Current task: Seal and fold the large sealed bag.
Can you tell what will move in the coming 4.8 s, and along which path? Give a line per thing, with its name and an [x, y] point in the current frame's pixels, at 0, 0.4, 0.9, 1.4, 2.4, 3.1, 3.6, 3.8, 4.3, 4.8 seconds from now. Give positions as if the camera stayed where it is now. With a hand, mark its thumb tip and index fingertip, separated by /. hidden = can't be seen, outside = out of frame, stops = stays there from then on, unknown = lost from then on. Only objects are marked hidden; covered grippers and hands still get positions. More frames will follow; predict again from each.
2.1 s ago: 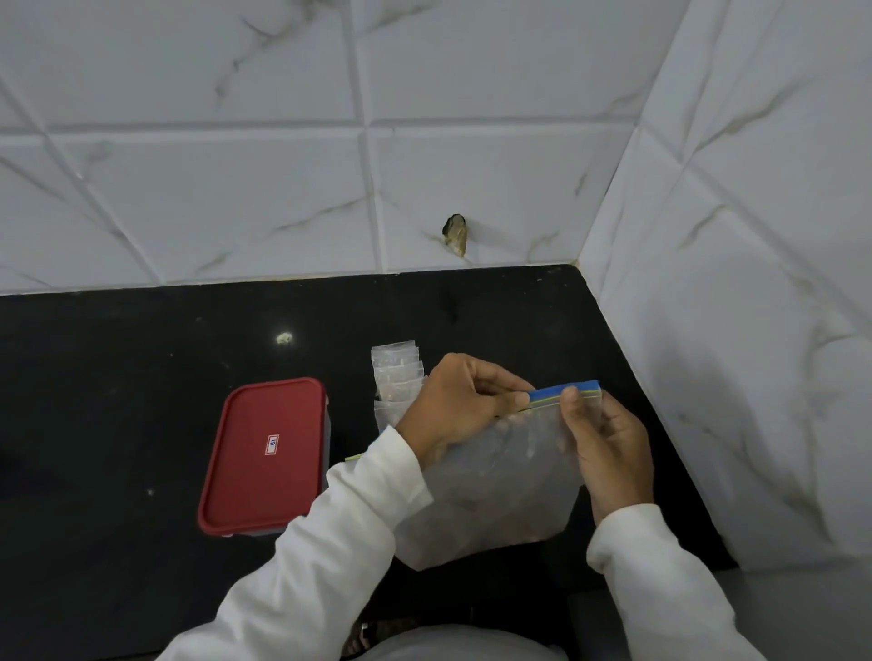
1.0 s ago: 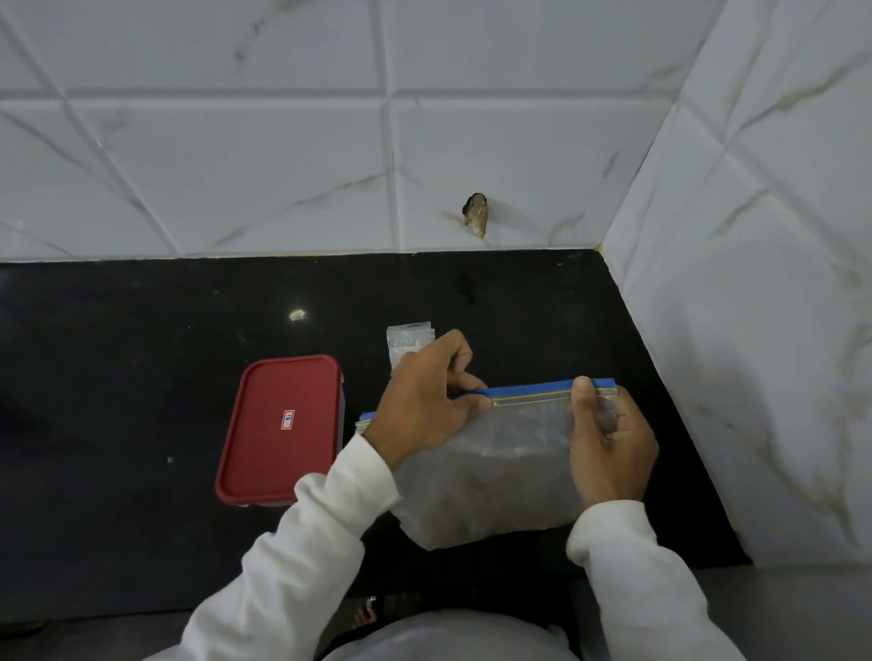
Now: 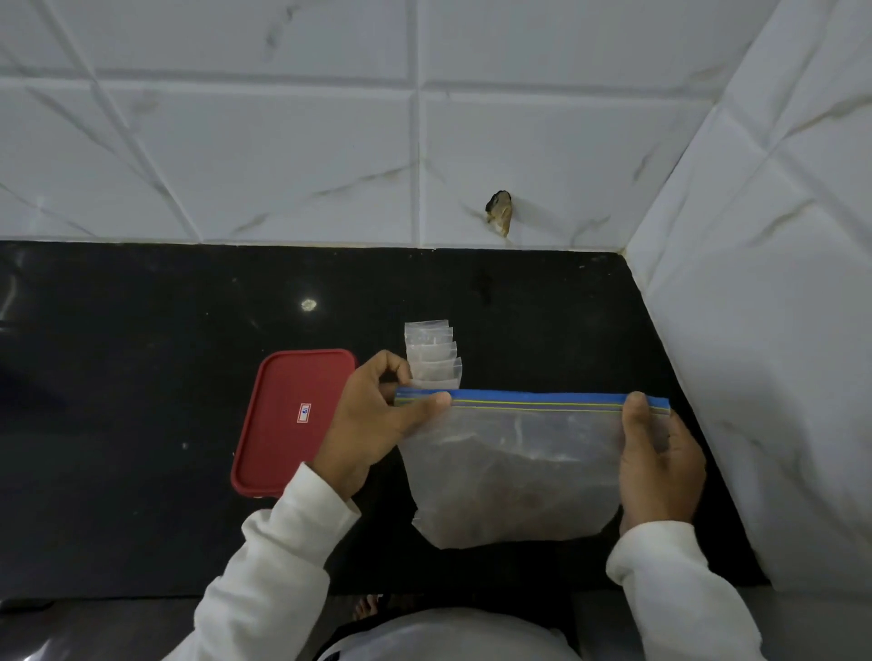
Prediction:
large zip bag with blue seal: [525, 466] [523, 475] [515, 483] [526, 503] [512, 515] [510, 520] [541, 447] [553, 434] [549, 460] [545, 462]
left hand: [449, 400]/[412, 387] [445, 412]/[433, 404] [455, 410]/[464, 415] [531, 455]/[509, 470] [494, 506]/[494, 508] [498, 503]/[489, 498] [522, 433]/[522, 407] [528, 445]/[539, 418] [523, 455]/[523, 448] [519, 470]/[530, 451]
right hand: [639, 390]/[621, 413] [604, 402]/[604, 385] [572, 422]/[564, 432] [537, 455]/[568, 463] [529, 521]/[528, 488] [536, 548]/[523, 498] [557, 406]/[562, 400] [574, 449]/[572, 420] [544, 486]/[561, 459] [556, 492]/[554, 463]

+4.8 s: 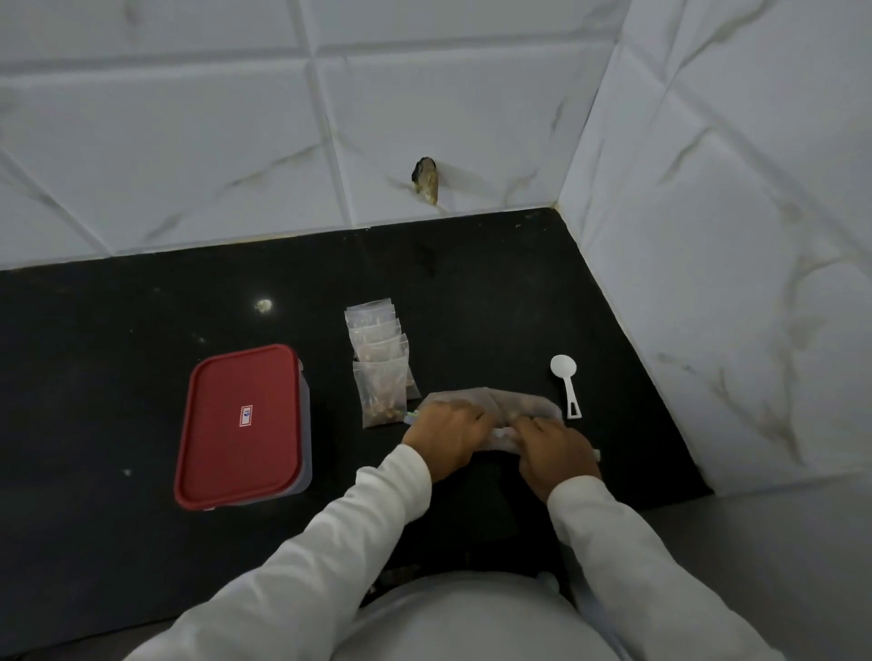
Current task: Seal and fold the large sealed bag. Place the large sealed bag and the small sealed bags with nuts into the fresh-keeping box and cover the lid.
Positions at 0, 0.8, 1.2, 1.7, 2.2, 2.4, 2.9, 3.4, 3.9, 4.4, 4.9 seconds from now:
large zip bag with blue seal: [500, 421] [500, 432] [505, 419] [499, 380] [497, 378] [498, 377] [493, 384] stops
left hand: [476, 434]/[485, 413] [482, 450]/[491, 385] [485, 410]/[494, 388] [492, 397]/[518, 345] [502, 391]/[510, 341] [504, 387]/[508, 333] [279, 359]/[265, 321] [161, 469]/[171, 440] [176, 482]/[183, 450] [183, 483]/[184, 451] [193, 484]/[185, 450]
right hand: [514, 447]/[510, 420] [508, 454]/[512, 407] [515, 430]/[525, 411] [499, 405]/[522, 376] [489, 424]/[507, 383] [482, 427]/[507, 373] [323, 414]/[330, 353] [185, 508]/[226, 435] [203, 504]/[233, 444] [198, 498]/[226, 444] [192, 486]/[220, 443]

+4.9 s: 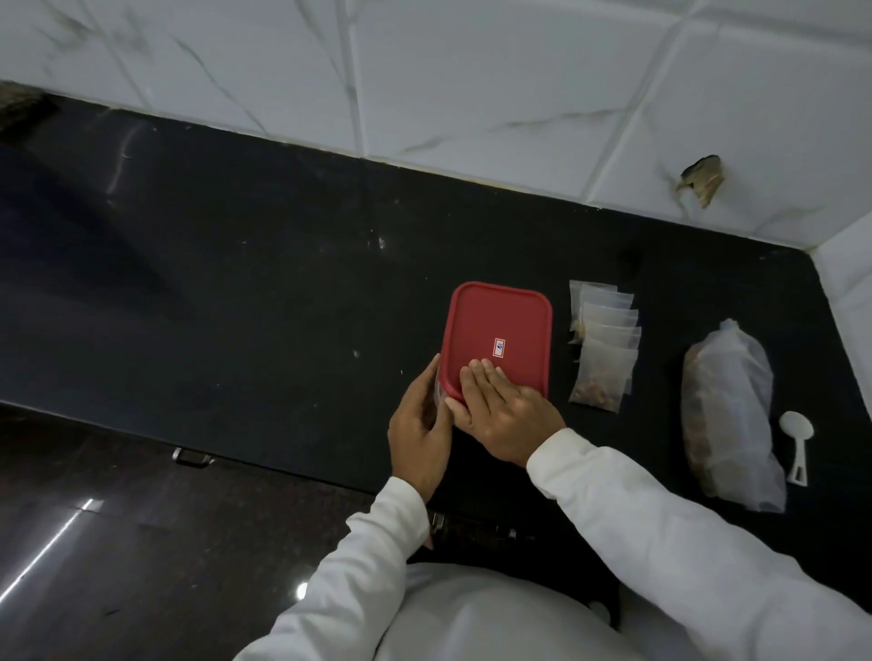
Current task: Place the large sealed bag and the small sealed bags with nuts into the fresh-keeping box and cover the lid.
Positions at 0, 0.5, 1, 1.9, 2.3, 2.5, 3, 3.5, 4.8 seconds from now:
large zip bag with blue seal: [732, 416] [732, 416] [732, 416] [732, 416] [732, 416] [732, 416] [732, 416] [739, 408] [736, 374]
red container lid: [496, 349] [525, 265] [471, 290] [379, 356] stops
left hand: [448, 392]/[440, 358] [444, 390]/[441, 349] [405, 307]/[409, 285] [337, 355]/[334, 334] [316, 372]/[330, 345] [318, 350]/[325, 326] [527, 328]/[537, 307] [750, 432]/[734, 409] [755, 364]/[729, 348]
right hand: [451, 393]/[473, 365] [534, 273]/[542, 268] [539, 301]/[534, 287] [368, 380]/[404, 354] [376, 384]/[419, 349] [372, 380]/[416, 340] [580, 369]/[594, 316] [748, 415]/[769, 409] [736, 377]/[750, 381]

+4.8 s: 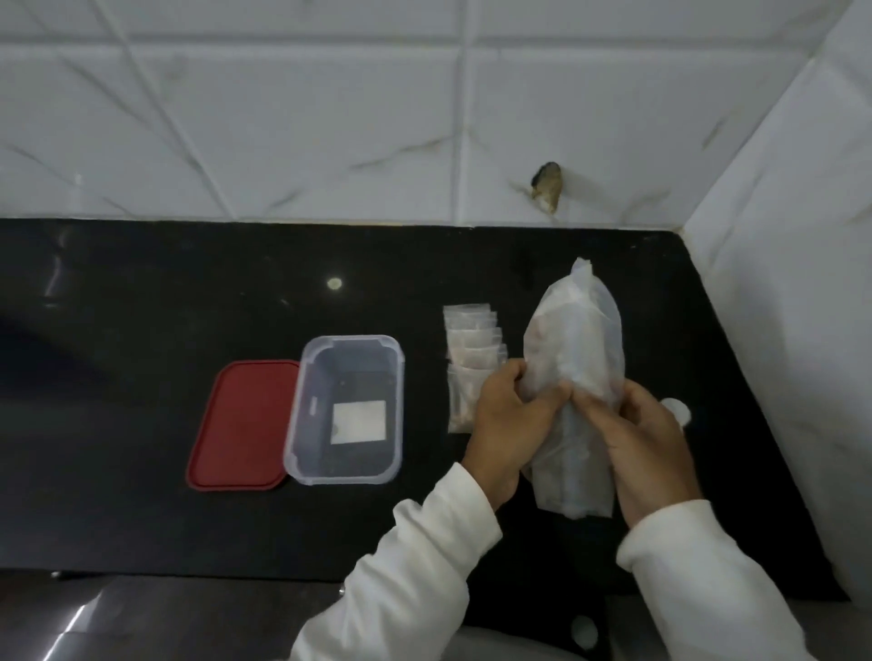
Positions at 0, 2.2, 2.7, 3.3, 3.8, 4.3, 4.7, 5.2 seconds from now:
large zip bag with blue seal: [575, 384] [380, 401] [369, 405] [372, 411] [369, 412] [361, 397] stops
left hand: [569, 378]/[552, 363] [357, 392]/[367, 369] unknown
right hand: [567, 390]/[589, 389] [376, 400]/[395, 386] [366, 378]/[350, 342] [351, 417]/[347, 363] [360, 428]/[359, 378] [469, 424]/[466, 380] [499, 404]/[526, 366] [490, 399]/[492, 390]

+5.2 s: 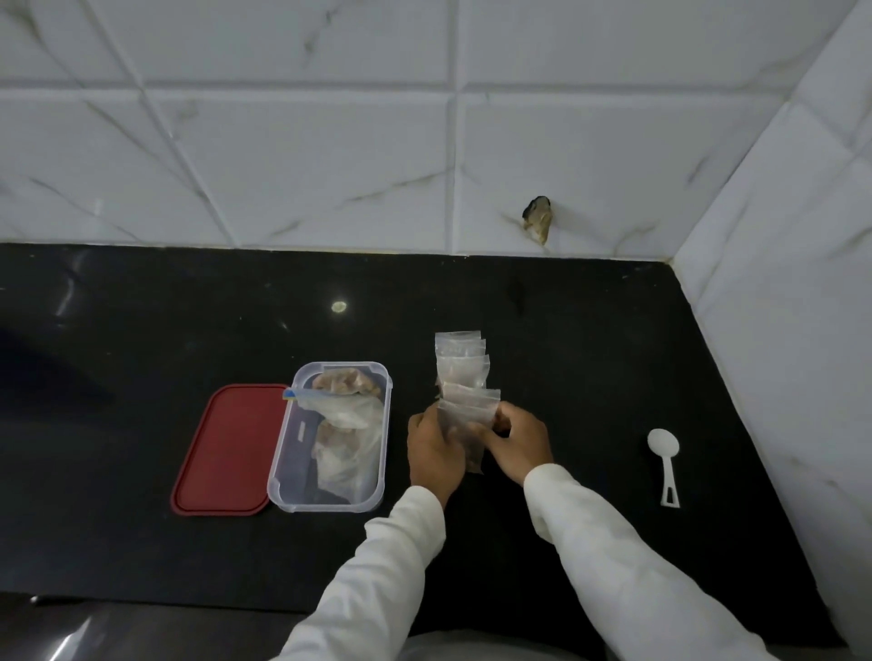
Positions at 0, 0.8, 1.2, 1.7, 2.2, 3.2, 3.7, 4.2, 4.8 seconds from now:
pair of small nut bags: [467, 424] [418, 404] [335, 429] [342, 452] [342, 475] [327, 459] stops
pair of small nut bags: [463, 365] [463, 365] [463, 365] [463, 365] [463, 365] [463, 365] [465, 379] [466, 379] [483, 378]
left hand: [449, 433]/[451, 407] [395, 372]/[403, 373] [310, 403]/[319, 414] [317, 426]/[312, 423] [328, 466]/[339, 451] [366, 454]/[360, 415] [448, 391]/[442, 357] [452, 366]/[439, 337] [466, 364]/[462, 358]
right hand: [472, 425]/[474, 415] [428, 371]/[419, 384] [345, 397]/[345, 407] [347, 429]/[365, 398] [355, 463]/[350, 454] [377, 463]/[372, 423] [476, 378]/[497, 356] [478, 369]/[477, 359] [497, 346]/[493, 354]

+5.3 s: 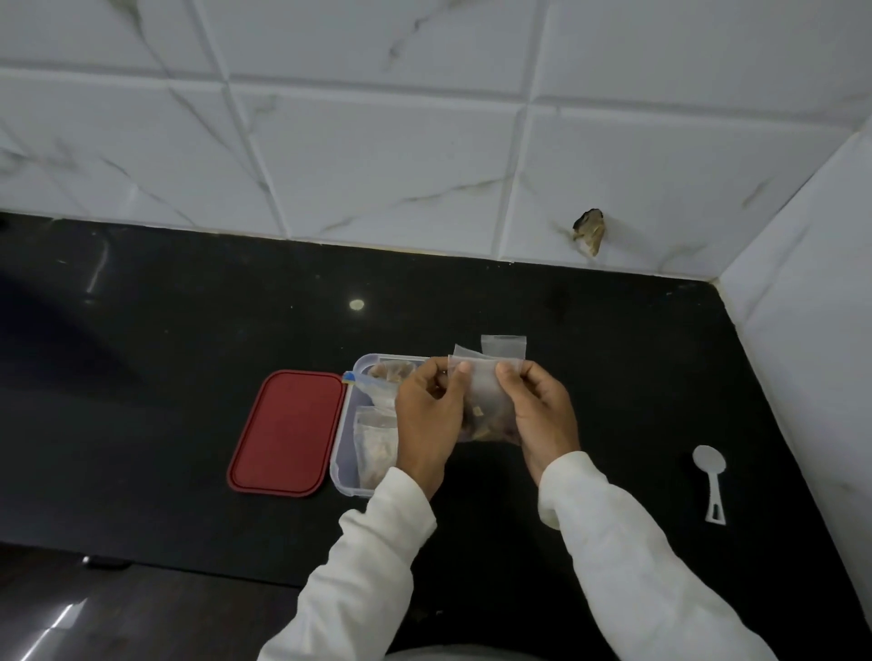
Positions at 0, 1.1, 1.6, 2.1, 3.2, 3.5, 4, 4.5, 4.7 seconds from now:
pair of small nut bags: [486, 397] [403, 444] [404, 454] [390, 446] stops
single small nut bag: [504, 349] [504, 349] [504, 349] [504, 349] [504, 349] [501, 356] [515, 356] [537, 373] [530, 381]
left hand: [462, 365]/[465, 367] [375, 432]/[374, 413] [386, 460]/[392, 423] [400, 475]/[401, 449] [515, 390]/[510, 373] [521, 394]/[508, 374] [514, 357]/[489, 327] [534, 347]/[533, 343] [530, 352]/[526, 347]
right hand: [500, 362]/[494, 366] [410, 415]/[418, 415] [401, 460]/[402, 432] [410, 458]/[412, 456] [515, 361]/[530, 346] [512, 355]/[531, 346] [529, 347]/[522, 352] [558, 348]/[552, 350] [549, 352]/[543, 354]

